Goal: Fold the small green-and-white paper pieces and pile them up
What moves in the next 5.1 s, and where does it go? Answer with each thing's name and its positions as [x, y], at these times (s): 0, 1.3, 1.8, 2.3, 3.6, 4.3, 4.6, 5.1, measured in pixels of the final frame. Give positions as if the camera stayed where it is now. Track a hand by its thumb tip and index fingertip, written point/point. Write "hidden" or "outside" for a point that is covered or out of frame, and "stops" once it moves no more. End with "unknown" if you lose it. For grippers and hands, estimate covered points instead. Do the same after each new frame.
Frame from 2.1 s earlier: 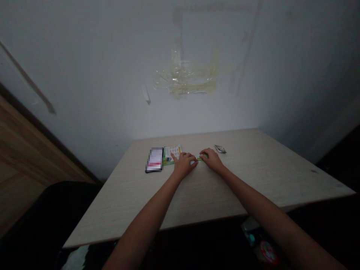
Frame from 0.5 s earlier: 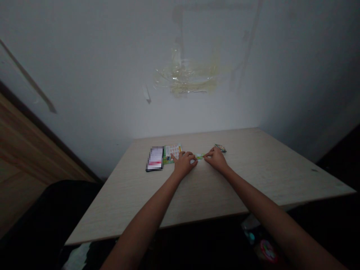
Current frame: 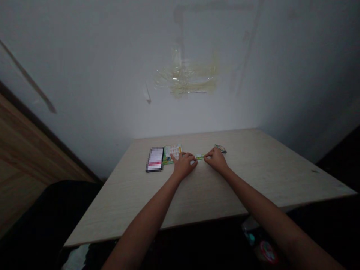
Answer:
right hand: [205, 156]/[205, 156] [201, 160]/[205, 157] [201, 161]/[205, 157] [199, 162]/[205, 157] [203, 159]/[203, 156] [202, 161]/[201, 160] [203, 158]/[203, 157] [205, 155]/[204, 154]

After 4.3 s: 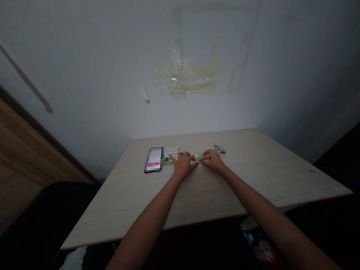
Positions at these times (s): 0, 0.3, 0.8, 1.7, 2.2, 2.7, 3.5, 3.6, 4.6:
right hand: [202, 161]/[201, 160] [203, 158]/[202, 157] [204, 155]/[203, 154] [203, 159]/[204, 156] [201, 163]/[203, 156] [204, 160]/[203, 159] [206, 155]/[205, 154] [206, 155]/[205, 154] [202, 161]/[197, 158]

